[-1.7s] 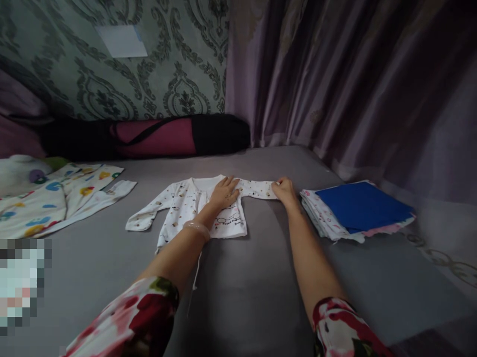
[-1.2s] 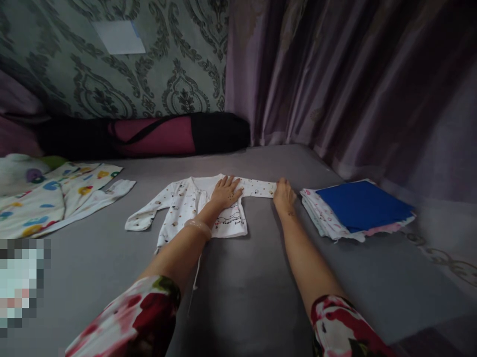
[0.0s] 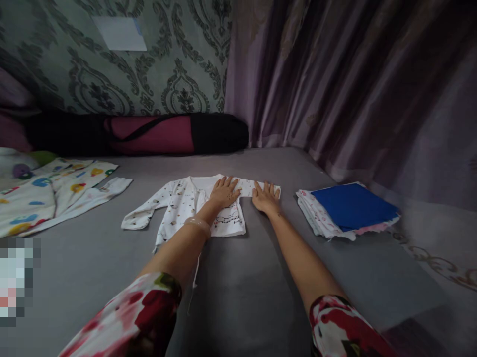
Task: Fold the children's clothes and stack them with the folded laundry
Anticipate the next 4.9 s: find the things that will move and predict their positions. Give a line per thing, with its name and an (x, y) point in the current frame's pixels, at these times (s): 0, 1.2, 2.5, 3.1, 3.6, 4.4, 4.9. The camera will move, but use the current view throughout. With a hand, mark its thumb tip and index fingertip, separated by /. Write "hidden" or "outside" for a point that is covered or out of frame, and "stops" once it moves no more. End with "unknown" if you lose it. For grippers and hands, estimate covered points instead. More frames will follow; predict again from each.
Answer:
left hand: (239, 191)/(237, 180) (140, 221)/(131, 222) (110, 195)/(111, 196) (132, 193)/(136, 185) (146, 198)/(142, 191) (181, 206)/(185, 208) (195, 226)/(190, 220)
right hand: (255, 189)/(257, 182) (235, 183)/(233, 176) (155, 197)/(166, 184) (141, 203)/(140, 188) (159, 197)/(167, 184) (197, 219)/(201, 219) (203, 221)/(203, 218)

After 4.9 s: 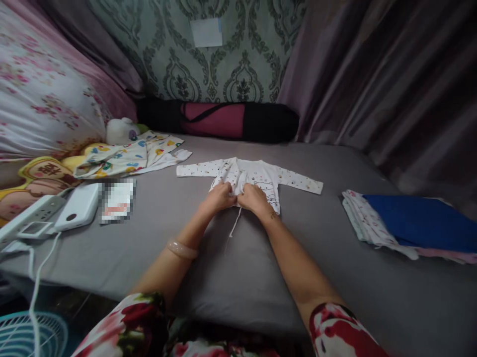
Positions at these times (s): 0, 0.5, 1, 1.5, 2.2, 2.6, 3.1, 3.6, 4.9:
left hand: (235, 198)/(232, 193) (231, 196)/(232, 199) (245, 190)/(247, 194) (249, 197)/(251, 195) (219, 188)/(222, 189) (219, 192)/(217, 196) (214, 196)/(215, 199) (213, 199)/(212, 201) (204, 196)/(204, 195)
right hand: (242, 196)/(243, 194) (251, 190)/(248, 189) (252, 183)/(245, 181) (245, 187)/(238, 185) (235, 191)/(236, 197) (245, 166)/(243, 169) (243, 169)/(244, 167) (239, 164)/(237, 161) (275, 177)/(270, 176)

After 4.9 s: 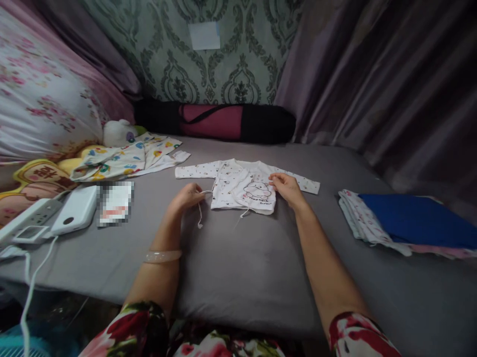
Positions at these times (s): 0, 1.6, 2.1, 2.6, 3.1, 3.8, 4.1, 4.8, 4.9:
left hand: (204, 198)/(203, 196) (236, 196)/(233, 192) (233, 196)/(231, 190) (233, 195)/(233, 190) (280, 215)/(279, 213) (266, 199)/(264, 202) (275, 218)/(276, 217) (260, 194)/(259, 198) (238, 189)/(231, 191)

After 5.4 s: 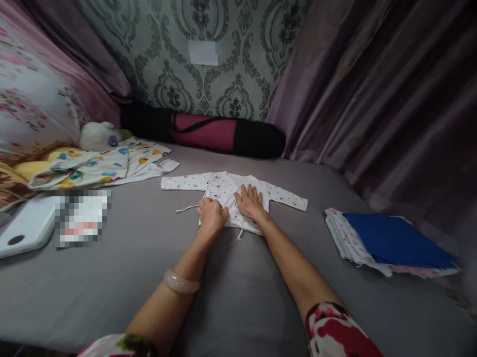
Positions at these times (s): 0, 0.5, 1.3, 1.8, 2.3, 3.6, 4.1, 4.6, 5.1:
left hand: (225, 208)/(220, 210) (224, 209)/(219, 211) (191, 200)/(193, 198) (184, 207)/(183, 210) (227, 197)/(228, 192) (246, 207)/(248, 206) (272, 204)/(269, 199) (267, 202)/(268, 201) (263, 194)/(267, 189)
right hand: (236, 194)/(243, 186) (232, 194)/(241, 186) (221, 192)/(228, 182) (227, 187)/(228, 183) (249, 181)/(253, 176) (291, 188)/(295, 186) (297, 201)/(303, 200) (301, 194)/(297, 197) (303, 187)/(301, 190)

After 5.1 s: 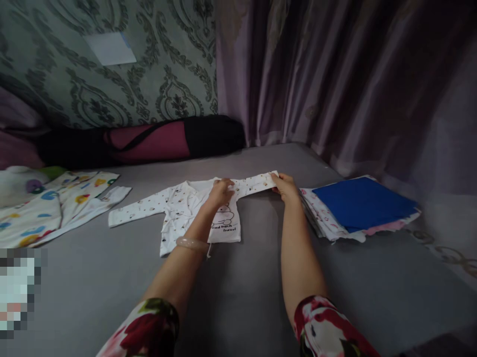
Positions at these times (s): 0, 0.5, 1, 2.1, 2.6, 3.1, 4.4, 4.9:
left hand: (231, 193)/(235, 187) (236, 198)/(237, 185) (235, 199)/(235, 188) (193, 193)/(197, 185) (192, 197)/(194, 189) (194, 194)/(195, 188) (208, 197)/(210, 197) (197, 196)/(194, 189)
right hand: (269, 174)/(268, 178) (261, 161)/(262, 166) (234, 165)/(235, 167) (228, 185)/(227, 179) (224, 193)/(227, 183) (213, 193)/(216, 182) (240, 189)/(237, 191) (215, 188)/(224, 179)

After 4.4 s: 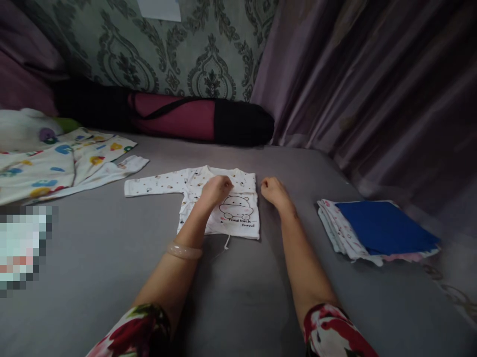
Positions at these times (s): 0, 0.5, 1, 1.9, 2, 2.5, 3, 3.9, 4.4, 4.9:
left hand: (230, 187)/(231, 188) (217, 183)/(214, 176) (190, 165)/(186, 163) (140, 182)/(126, 183) (140, 181)/(128, 182) unknown
right hand: (262, 187)/(257, 188) (236, 179)/(244, 171) (228, 179)/(239, 171) (226, 174)/(226, 174) (222, 173)/(222, 173) (209, 185)/(215, 174) (183, 181)/(189, 170) (230, 167)/(214, 176) (230, 175)/(226, 171) (240, 177)/(241, 169)

